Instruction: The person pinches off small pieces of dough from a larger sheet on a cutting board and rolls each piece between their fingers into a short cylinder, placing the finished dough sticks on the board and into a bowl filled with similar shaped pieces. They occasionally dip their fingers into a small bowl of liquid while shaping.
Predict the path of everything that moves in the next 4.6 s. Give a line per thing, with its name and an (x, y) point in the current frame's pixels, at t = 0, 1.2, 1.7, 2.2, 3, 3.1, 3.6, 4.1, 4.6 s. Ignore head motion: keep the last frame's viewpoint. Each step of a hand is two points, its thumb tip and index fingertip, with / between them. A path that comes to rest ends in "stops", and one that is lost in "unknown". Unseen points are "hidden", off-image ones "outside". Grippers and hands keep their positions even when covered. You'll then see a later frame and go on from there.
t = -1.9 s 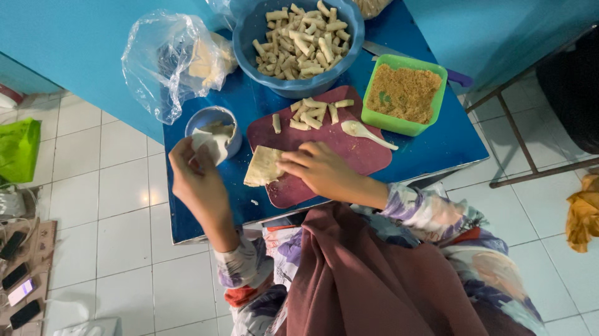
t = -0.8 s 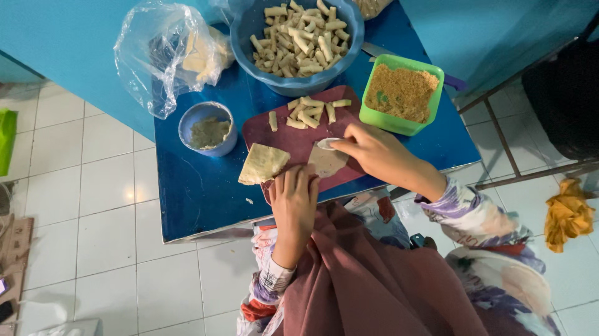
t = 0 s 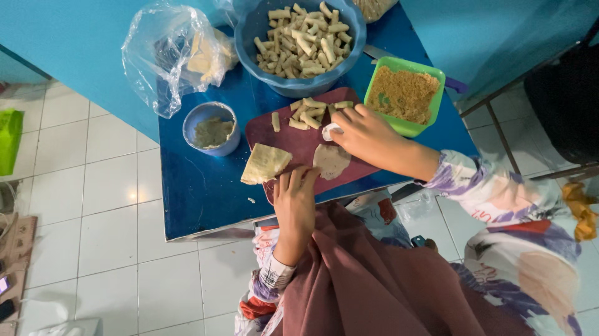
white plastic spoon: (336, 133) (359, 136) stops
left hand: (310, 186)/(316, 169) (304, 174)/(298, 161) (300, 173)/(296, 162) (305, 171)/(304, 167) (309, 168)/(310, 158) (309, 168)/(309, 156) (306, 171)/(311, 161) (308, 172)/(316, 160) (324, 168)/(323, 159)
right hand: (344, 138)/(341, 133) (370, 150)/(365, 145) (391, 117)/(397, 112) (413, 115)/(404, 113) (361, 120)/(363, 122) (337, 148)/(341, 148) (328, 173)/(321, 165) (331, 162)/(334, 154) (336, 160)/(340, 151)

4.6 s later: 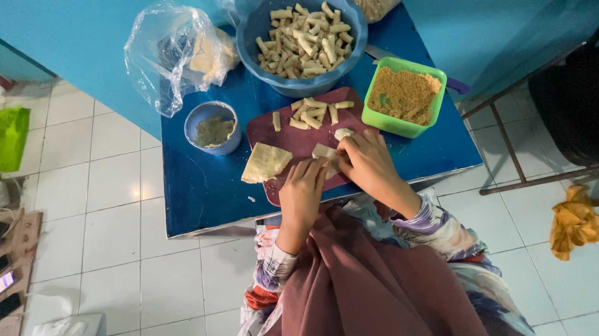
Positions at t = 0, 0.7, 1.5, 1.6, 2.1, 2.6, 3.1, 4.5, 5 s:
thin dough wrapper piece: (325, 159) (323, 160) (322, 156) (320, 155) (322, 154) (319, 151) (323, 150) (300, 130) (300, 139)
left hand: (324, 168)/(324, 159) (323, 180)/(320, 171) (316, 162)/(314, 160) (316, 162)/(314, 160) (322, 170)/(318, 165) (316, 158)/(317, 148) (316, 160)/(316, 153) (279, 167)/(275, 159) (285, 164)/(274, 160)
right hand: (337, 160)/(341, 151) (336, 177)/(327, 167) (328, 161)/(328, 151) (328, 161)/(328, 154) (332, 170)/(331, 159) (331, 162)/(324, 152) (332, 159)/(327, 149) (314, 131)/(310, 125) (302, 172)/(289, 160)

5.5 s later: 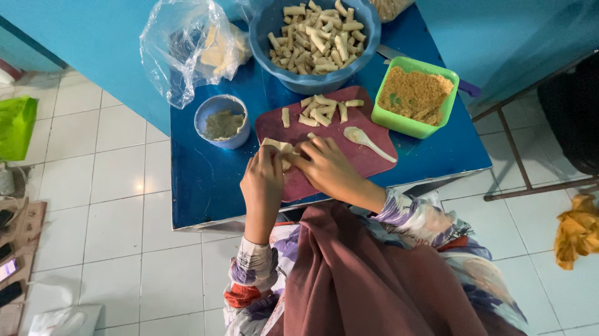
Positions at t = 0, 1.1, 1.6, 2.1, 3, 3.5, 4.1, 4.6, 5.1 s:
white plastic spoon: (367, 141) (364, 138) (358, 141) (347, 147) (368, 136) (372, 139) stops
thin dough wrapper piece: (279, 151) (332, 149) (340, 164) (335, 166) (334, 165) (334, 165) (334, 165) (334, 165) (328, 164)
left hand: (277, 152)/(273, 154) (338, 159)/(332, 159) (322, 165)/(323, 152) (316, 162)/(317, 150) (316, 166)/(310, 161) (314, 166)/(310, 160) (314, 167)/(311, 162) (317, 168)/(312, 164) (328, 178)/(312, 157)
right hand: (302, 169)/(287, 154) (363, 146)/(363, 126) (362, 152)/(359, 141) (354, 163)/(340, 151) (375, 154)/(367, 147) (386, 115)/(379, 107) (397, 103)/(395, 101) (333, 158)/(335, 154) (334, 171)/(333, 164)

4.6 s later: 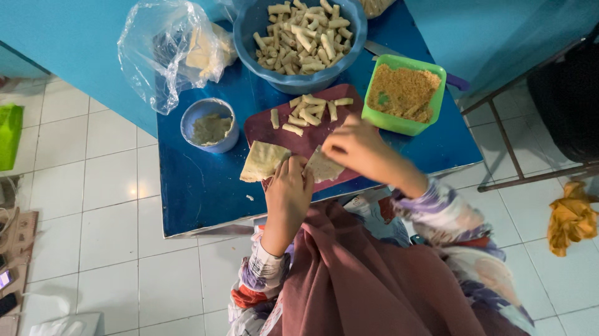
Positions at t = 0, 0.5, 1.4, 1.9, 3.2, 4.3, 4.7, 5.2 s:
thin dough wrapper piece: (324, 165) (320, 164) (326, 162) (325, 163) (322, 160) (321, 156) (322, 154) (319, 151)
left hand: (309, 169)/(304, 164) (321, 177)/(304, 157) (322, 174)/(323, 169) (323, 173)/(319, 165) (316, 174)/(315, 169) (316, 165)/(313, 162) (318, 168)/(317, 152) (311, 166)/(313, 150)
right hand: (325, 157)/(327, 153) (326, 171)/(325, 163) (338, 160)/(341, 152) (337, 164)/(336, 157) (332, 174)/(331, 166) (331, 167)/(329, 158) (331, 169)/(327, 160) (332, 160)/(324, 148)

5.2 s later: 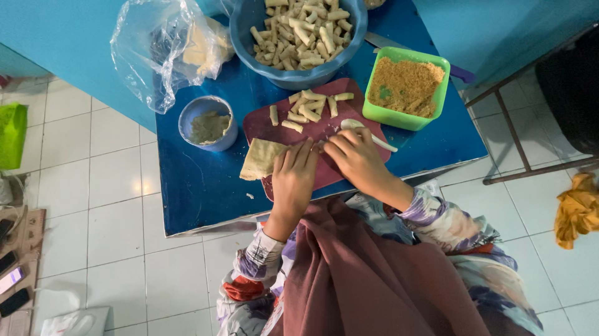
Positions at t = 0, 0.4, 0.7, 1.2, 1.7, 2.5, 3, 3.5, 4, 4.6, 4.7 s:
white plastic spoon: (365, 133) (365, 133) (365, 133) (365, 133) (365, 133) (353, 126) (347, 135) (354, 122) (359, 123) (363, 124) (363, 126)
thin dough wrapper piece: (320, 147) (316, 142) (309, 141) (294, 126) stops
thin dough wrapper piece: hidden hidden (271, 150) (254, 141) (252, 124) (330, 155) stops
left hand: (312, 162)/(314, 146) (290, 163)/(287, 141) (282, 161)/(271, 150) (246, 144)/(245, 147) (253, 145)/(254, 138) (337, 172)/(327, 161) (324, 177)/(318, 166) (324, 176)/(318, 159) stops
right hand: (333, 156)/(325, 144) (331, 151)/(322, 133) (322, 141)/(314, 129) (296, 164)/(277, 153) (314, 151)/(300, 138) (361, 130)/(359, 124) (356, 136)/(349, 137) (358, 126)/(358, 120) (362, 125)/(362, 123) (368, 125)/(366, 132) (368, 128)/(365, 131)

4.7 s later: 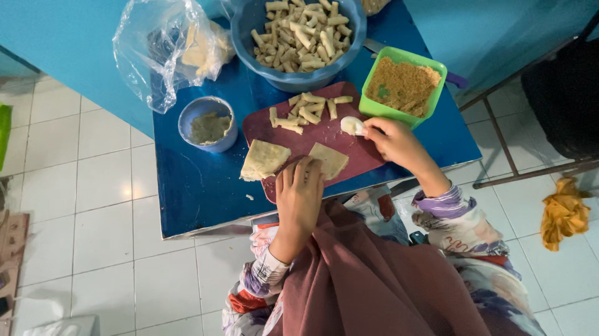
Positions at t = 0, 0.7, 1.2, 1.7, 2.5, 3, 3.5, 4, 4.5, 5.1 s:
white plastic spoon: (361, 129) (331, 147) (332, 140) (328, 143) (353, 132) stops
thin dough wrapper piece: (328, 161) (328, 163) (327, 162) (325, 164) (323, 163) (323, 163) (323, 163) (323, 163) (315, 165) (324, 161)
left hand: (321, 177)/(318, 160) (319, 178)/(315, 161) (317, 178)/(314, 161) (318, 178)/(314, 162) (306, 178)/(293, 166) (306, 177)/(298, 174) (307, 176)/(298, 174) (303, 176)/(292, 173) (301, 174)/(294, 174) (316, 167)/(308, 161)
right hand: (365, 132)/(362, 135) (336, 149)/(330, 145) (351, 147)/(347, 144) (341, 153)/(337, 145) (363, 152)/(360, 142) (416, 118)/(407, 106) (407, 106)/(402, 105) (369, 105)/(374, 104) (325, 175)/(318, 164) (342, 161)/(342, 151)

